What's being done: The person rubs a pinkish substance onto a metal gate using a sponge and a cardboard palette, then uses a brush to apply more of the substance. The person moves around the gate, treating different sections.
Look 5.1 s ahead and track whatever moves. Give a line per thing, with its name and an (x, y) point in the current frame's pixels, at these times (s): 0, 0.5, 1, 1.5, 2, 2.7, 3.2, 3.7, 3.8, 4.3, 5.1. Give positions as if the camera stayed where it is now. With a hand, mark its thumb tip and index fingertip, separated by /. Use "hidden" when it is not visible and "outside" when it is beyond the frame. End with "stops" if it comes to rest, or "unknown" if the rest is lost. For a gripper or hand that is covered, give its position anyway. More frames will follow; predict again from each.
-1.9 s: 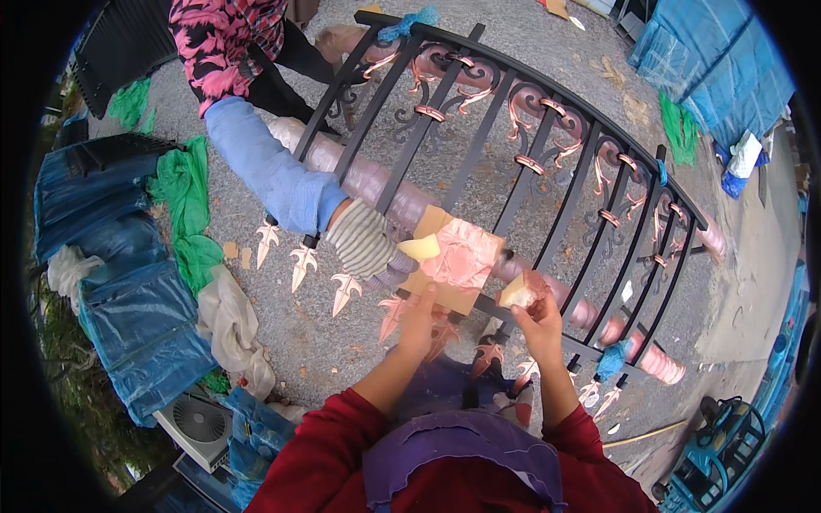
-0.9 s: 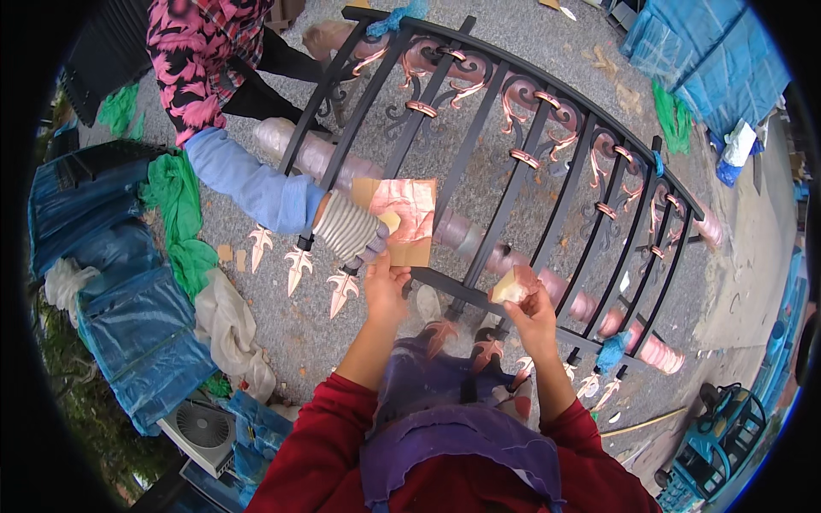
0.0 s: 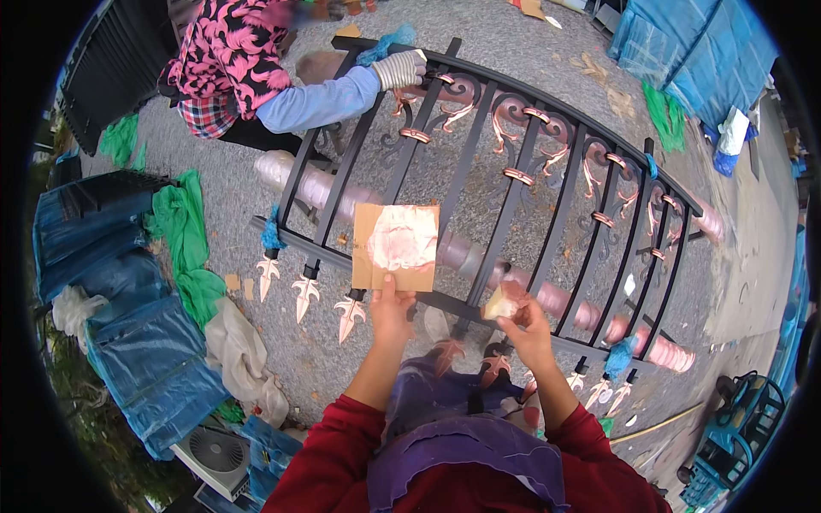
cardboard palette with pink paint: (395, 248) (401, 250) (403, 259) (478, 273) (501, 280) (570, 285) (587, 280) (567, 270) (568, 273) (536, 286) (411, 377)
pink-stained yellow sponge: (504, 301) (504, 308) (521, 315) (593, 305) (585, 320) (590, 356) (578, 360) (543, 347) (545, 349) (521, 361) (443, 424)
left hand: (388, 276)/(395, 274) (392, 281)/(401, 280) (392, 294)/(396, 294) (462, 310)/(463, 308) (482, 321)/(483, 316) (549, 322)/(554, 314) (563, 322)/(565, 318) (542, 312)/(550, 307) (543, 314)/(552, 308) (510, 330)/(517, 327) (410, 415)/(423, 405)
right hand: (500, 320)/(510, 308) (500, 329)/(512, 319) (519, 335)/(529, 318) (586, 315)/(583, 311) (582, 334)/(580, 320) (588, 370)/(601, 359) (584, 386)/(598, 371) (663, 362)/(658, 355) (685, 359)/(680, 352) unknown

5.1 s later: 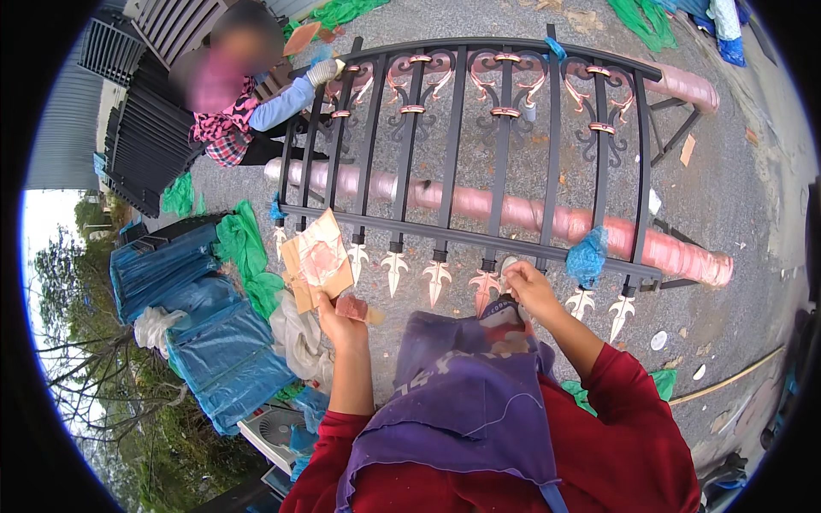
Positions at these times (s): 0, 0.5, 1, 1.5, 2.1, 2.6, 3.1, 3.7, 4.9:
cardboard palette with pink paint: (317, 260) (322, 354) (350, 424) (378, 406) (434, 410) (395, 413) (356, 398) (292, 347) (264, 266)
pink-stained yellow sponge: (357, 310) (374, 380) (397, 435) (428, 421) (484, 423) (453, 428) (406, 427) (349, 350) (270, 267)
left hand: (321, 293)/(333, 287) (337, 379)/(347, 371) (366, 439)/(373, 433) (393, 425)/(401, 418) (447, 430)/(457, 422) (414, 433)/(424, 424) (371, 420)/(380, 412) (302, 370)/(310, 361) (261, 284)/(270, 283)
right hand: (510, 275)/(505, 274) (587, 302)/(588, 302) (593, 339)/(595, 338) (632, 341)/(633, 340) (663, 322)/(663, 320) (499, 441)/(488, 427) (426, 438)/(412, 423) (357, 361)/(353, 343) (269, 277)/(273, 262)

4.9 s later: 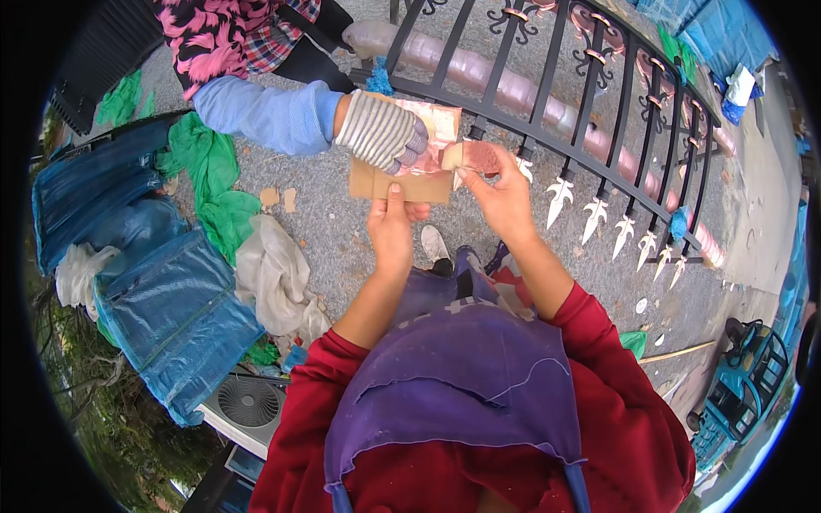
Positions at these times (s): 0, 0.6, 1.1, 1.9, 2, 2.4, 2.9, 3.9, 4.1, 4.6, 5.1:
cardboard palette with pink paint: (408, 154) (401, 147) (412, 157) (414, 173) (417, 173) (415, 173) (414, 176) (385, 178) (355, 177) (336, 203) (338, 209)
pink-stained yellow sponge: (470, 156) (444, 152) (468, 171) (572, 197) (571, 196) (571, 196) (571, 194) (507, 191) (488, 221) (460, 179) (461, 180)
left hand: (393, 185)/(407, 186) (391, 180)/(403, 179) (403, 191)/(411, 195) (408, 201)/(406, 204) (410, 201)/(408, 205) (408, 200)/(407, 202) (406, 202)/(408, 208) (381, 208)/(379, 210) (355, 207)/(357, 210) (336, 234)/(337, 233) (338, 240)/(341, 239)
right hand: (465, 172)/(476, 148) (441, 168)/(450, 143) (479, 192)/(486, 172) (565, 195)/(572, 196) (565, 194)/(571, 197) (565, 196)/(570, 200) (564, 197)/(568, 200) (507, 200)/(514, 195) (489, 228)/(497, 222) (466, 184)/(466, 177) (460, 190)/(469, 190)

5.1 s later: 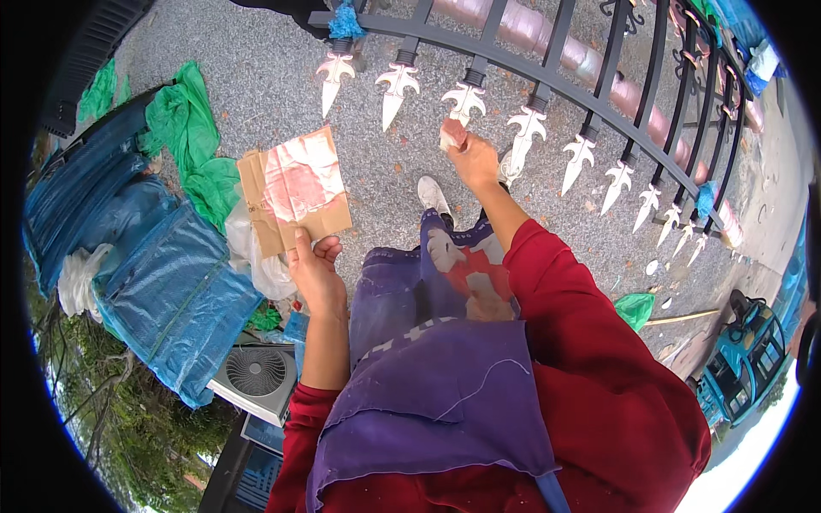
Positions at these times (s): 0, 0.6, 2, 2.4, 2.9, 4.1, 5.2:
cardboard palette with pink paint: (296, 191) (360, 154) (344, 190) (342, 195) (335, 176) (345, 138) (563, 149)
pink-stained yellow sponge: (453, 133) (488, 134) (480, 113) (468, 151) (500, 165) (559, 213) (627, 235)
left hand: (299, 231)/(305, 226) (352, 198)/(364, 199) (337, 225)/(351, 228) (340, 230)/(351, 230) (334, 208)/(344, 210) (333, 182)/(338, 185) (552, 202)/(536, 195)
right hand: (452, 146)/(464, 145) (481, 143)/(473, 134) (476, 134)/(485, 127) (471, 164)/(479, 161) (504, 176)/(510, 172) (553, 223)/(560, 222) (619, 248)/(623, 245)

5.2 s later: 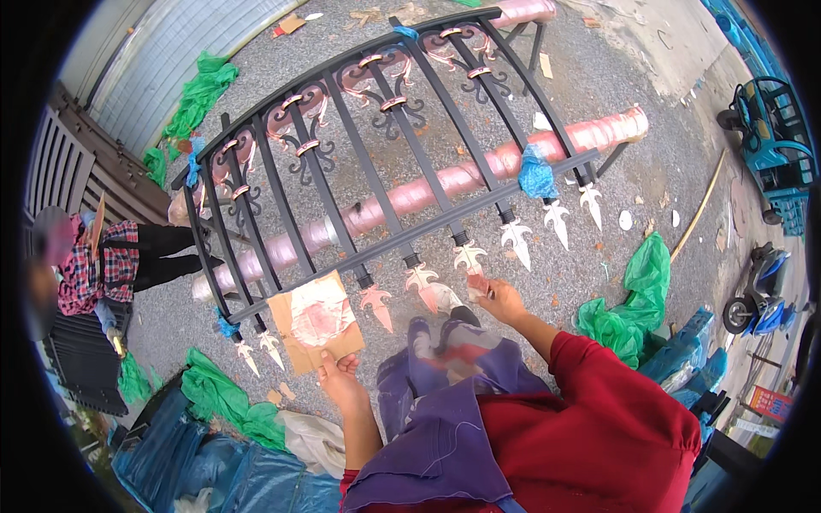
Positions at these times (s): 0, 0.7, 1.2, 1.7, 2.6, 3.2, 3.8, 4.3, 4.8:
cardboard palette with pink paint: (316, 322) (334, 407) (431, 340) (498, 372) (533, 364) (586, 295) (651, 328) (652, 330) (674, 323)
pink-stained yellow sponge: (478, 285) (436, 331) (517, 339) (577, 356) (581, 350) (630, 273) (663, 280) (658, 281) (669, 279)
black metal gate with spear tips: (378, 167) (378, 167) (378, 167) (378, 167) (378, 167) (385, 177) (349, 192) (359, 181) (315, 206)
left hand: (323, 353)/(328, 351) (363, 431)/(363, 419) (467, 368)/(461, 351) (531, 389)/(531, 375) (555, 374)/(558, 361) (614, 302)/(614, 289) (667, 315)/(660, 312) (667, 314)/(658, 314) (683, 304)/(675, 310)
right hand: (478, 301)/(485, 293) (450, 350)/(431, 322) (537, 342)/(527, 322) (603, 357)/(591, 342) (617, 200)/(609, 197) (548, 115)/(534, 111) (519, 119)/(514, 123) (516, 123)/(507, 125) (513, 139)/(503, 143)

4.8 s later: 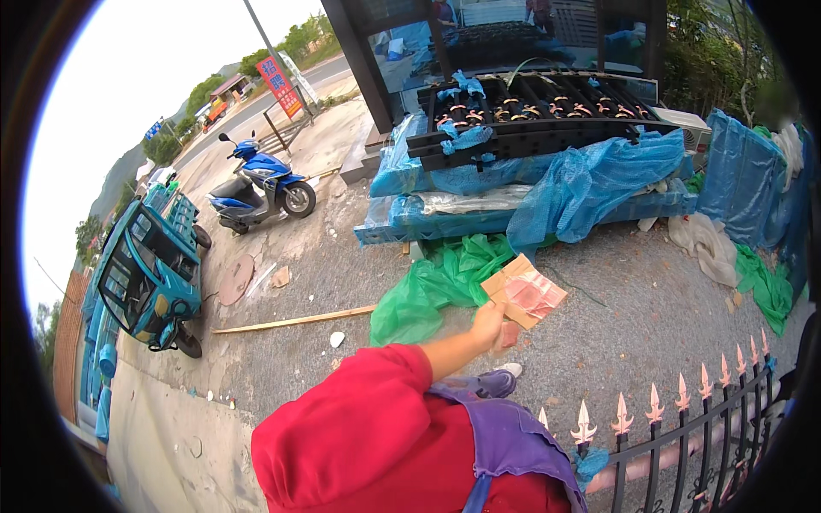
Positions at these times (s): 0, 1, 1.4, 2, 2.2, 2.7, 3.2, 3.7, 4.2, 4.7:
cardboard palette with pink paint: (523, 291) (567, 309) (590, 311) (590, 318) (595, 320) (602, 325) (626, 323) (622, 286) (617, 283) (562, 332)
pink-stained yellow sponge: (507, 336) (526, 340) (547, 342) (547, 343) (551, 344) (555, 345) (580, 338) (583, 294) (575, 278) (514, 323)
black metal gate with spear tips: (693, 462) (704, 488) hidden hidden hidden outside outside (685, 499) (744, 432) (703, 492)
left hand: (503, 302)/(510, 301) (544, 311)/(542, 320) (566, 311)/(565, 320) (568, 316)/(566, 324) (574, 316)/(571, 324) (580, 319)/(576, 329) (604, 315)/(600, 330) (604, 276)/(601, 285) (601, 275)/(595, 284) (546, 314)/(536, 327)
right hand: (537, 500)/(547, 498) outside unknown

